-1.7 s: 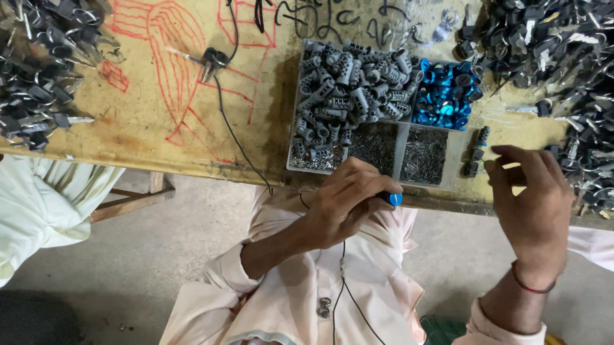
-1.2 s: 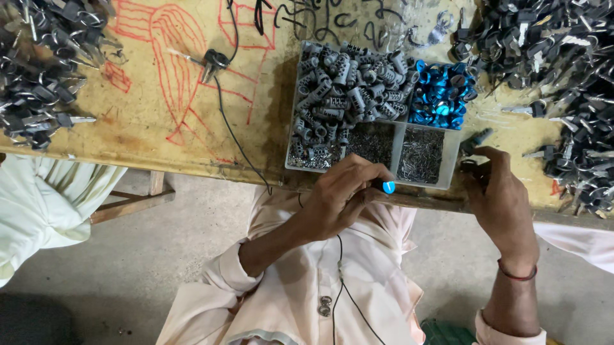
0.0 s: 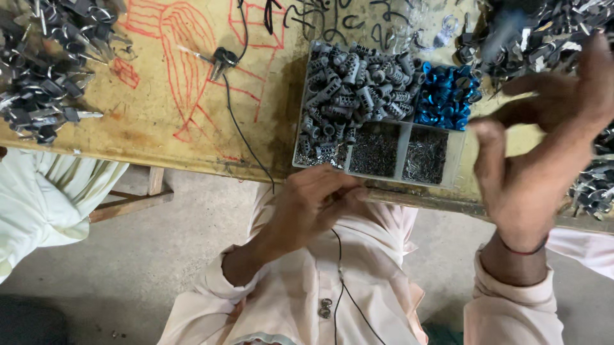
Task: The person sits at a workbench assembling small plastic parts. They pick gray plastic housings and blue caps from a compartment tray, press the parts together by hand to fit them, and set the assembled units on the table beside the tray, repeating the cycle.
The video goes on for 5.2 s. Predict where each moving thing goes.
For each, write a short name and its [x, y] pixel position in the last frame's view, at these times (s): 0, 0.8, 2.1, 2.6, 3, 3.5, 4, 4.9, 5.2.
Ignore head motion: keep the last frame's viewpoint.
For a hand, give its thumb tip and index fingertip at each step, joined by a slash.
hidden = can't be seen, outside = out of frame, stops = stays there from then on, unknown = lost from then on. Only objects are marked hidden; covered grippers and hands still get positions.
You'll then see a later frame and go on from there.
left hand: [360, 199]/[353, 191] [330, 165]/[336, 156] [364, 169]/[371, 157] [373, 170]/[377, 159] [371, 176]/[378, 160] [366, 186]/[382, 180] [377, 189]/[381, 184] [375, 178]/[375, 173] [384, 182]/[377, 173]
right hand: [460, 148]/[518, 100] [379, 163]/[389, 154] [388, 167]/[390, 159] [390, 172]/[391, 165] [389, 177]/[394, 170] [394, 188]/[393, 175] [390, 196]/[402, 186] [428, 176]/[427, 168] [409, 178]/[404, 172]

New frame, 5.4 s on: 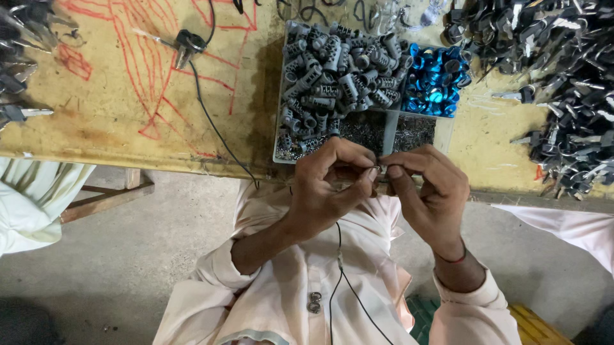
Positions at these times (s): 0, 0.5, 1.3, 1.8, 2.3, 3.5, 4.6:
left hand: [372, 175]/[363, 165] [366, 167]/[373, 153] [360, 177]/[369, 159] [361, 168]/[364, 160] [367, 160]/[371, 148] [375, 176]/[379, 167] [360, 168]/[365, 166]
right hand: [392, 166]/[387, 160] [389, 163]/[387, 161] [383, 174]/[390, 167] [406, 165]/[404, 158] [429, 143]/[432, 136] [387, 175]/[392, 166] [383, 171]/[379, 150]

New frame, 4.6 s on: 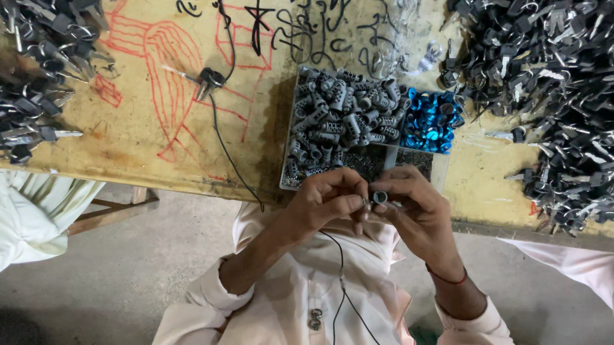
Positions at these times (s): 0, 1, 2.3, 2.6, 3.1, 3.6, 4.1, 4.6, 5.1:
gray plastic lock housing: [380, 198] [367, 201] [378, 204] [375, 210] [366, 229] [365, 203] [377, 212] [378, 220] [392, 217]
shiny blue cap: hidden hidden [387, 201] [383, 210] [371, 230] [372, 205] [383, 214] [383, 221] [400, 218]
pair of black-headed keys on a ring: hidden hidden hidden hidden hidden [501, 131] [412, 216] [432, 206] [453, 196]
left hand: [358, 201]/[364, 199] [367, 205]/[359, 203] [360, 216]/[374, 211] [362, 223]/[369, 216] [367, 233]/[379, 216] [368, 211]/[376, 198] [368, 220]/[388, 201] [357, 233]/[382, 211] [385, 238]/[392, 202]
right hand: [380, 205]/[377, 185] [383, 218]/[378, 199] [395, 212]/[392, 193] [392, 216]/[383, 206] [375, 227]/[372, 192] [511, 142]/[518, 125] [417, 211]/[416, 197] [410, 236]/[406, 206] [420, 223]/[420, 182]

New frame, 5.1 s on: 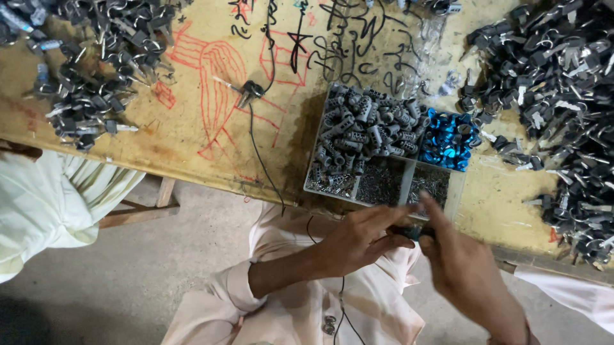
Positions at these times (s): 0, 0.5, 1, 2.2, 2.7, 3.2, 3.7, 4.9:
gray plastic lock housing: [407, 232] [482, 179] stops
shiny blue cap: [414, 233] [486, 188] stops
pair of black-headed keys on a ring: [465, 210] [486, 202] stops
left hand: [398, 248]/[408, 213] [334, 199]/[345, 187] [357, 202]/[355, 190] [381, 205]/[386, 199] [382, 210]/[384, 205] [380, 214]/[381, 209] [387, 219]/[392, 217] [379, 227]/[384, 224]
right hand: [434, 239]/[435, 198] [396, 200]/[396, 190] [388, 195]/[392, 185] [403, 210]/[402, 204] [426, 211]/[431, 197] [428, 203]/[434, 195] [399, 233]/[406, 223] [435, 176]/[416, 158]

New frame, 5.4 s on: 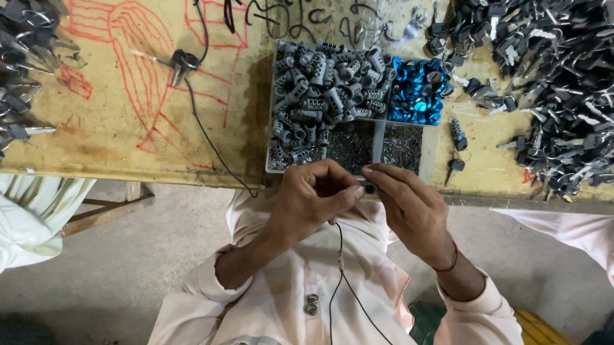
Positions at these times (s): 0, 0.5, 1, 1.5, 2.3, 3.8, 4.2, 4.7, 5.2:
gray plastic lock housing: [456, 127] [456, 127] [456, 127] [456, 127] [456, 127] hidden [364, 152] [344, 178] [344, 198]
shiny blue cap: [459, 136] [459, 136] [459, 136] [459, 136] [459, 136] hidden [368, 163] [352, 184] [352, 205]
pair of black-headed keys on a ring: [458, 157] [458, 157] [458, 157] [458, 157] [458, 157] [428, 185] [379, 192] [370, 206] [371, 236]
gray plastic lock housing: [368, 188] [364, 201] [358, 190] [363, 191] [371, 193] [374, 194] [356, 197] [360, 214] [393, 251]
shiny blue cap: hidden hidden hidden [430, 99] [377, 193] [382, 194] [363, 196] [366, 217] [389, 240]
left hand: [356, 192]/[352, 189] [356, 204]/[347, 204] [354, 196]/[358, 183] [362, 198]/[369, 189] [352, 215]/[351, 207] [371, 199]/[378, 180] [362, 202]/[360, 184] [360, 218]/[354, 206] [357, 228]/[356, 220]
right hand: [378, 186]/[370, 170] [381, 206]/[368, 188] [395, 163]/[390, 149] [441, 103]/[442, 103] [388, 201]/[377, 193] [428, 186]/[453, 178] [359, 220]/[375, 187] [387, 210]/[386, 196] [378, 267]/[359, 211]

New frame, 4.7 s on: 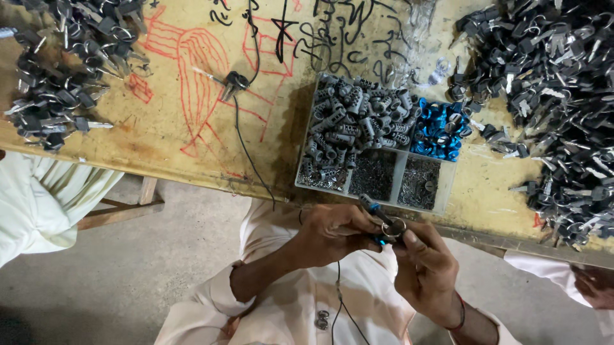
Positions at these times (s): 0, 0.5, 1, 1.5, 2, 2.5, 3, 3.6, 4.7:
gray plastic lock housing: [366, 201] [367, 219] hidden hidden hidden hidden hidden hidden hidden
shiny blue cap: [373, 208] [373, 226] hidden hidden hidden hidden hidden hidden hidden
pair of black-headed keys on a ring: [392, 228] [395, 253] hidden hidden hidden hidden hidden hidden hidden
gray plastic lock housing: [376, 239] [407, 277] hidden hidden hidden hidden hidden hidden hidden
shiny blue cap: [382, 241] [403, 265] hidden hidden hidden hidden hidden hidden hidden
left hand: [376, 242]/[371, 230] [373, 251]/[372, 244] [319, 186]/[326, 182] [323, 190]/[329, 182] [363, 194]/[367, 187] [370, 202]/[378, 189] [372, 214]/[384, 195] [368, 206]/[368, 201] [373, 207]/[372, 201]
right hand: [401, 238]/[402, 224] [390, 291]/[377, 234] [374, 191]/[381, 179] [378, 189]/[381, 178] [395, 187]/[389, 186] [387, 200]/[385, 196] [388, 204]/[398, 196] [412, 201]/[416, 194] [433, 188]/[435, 182]

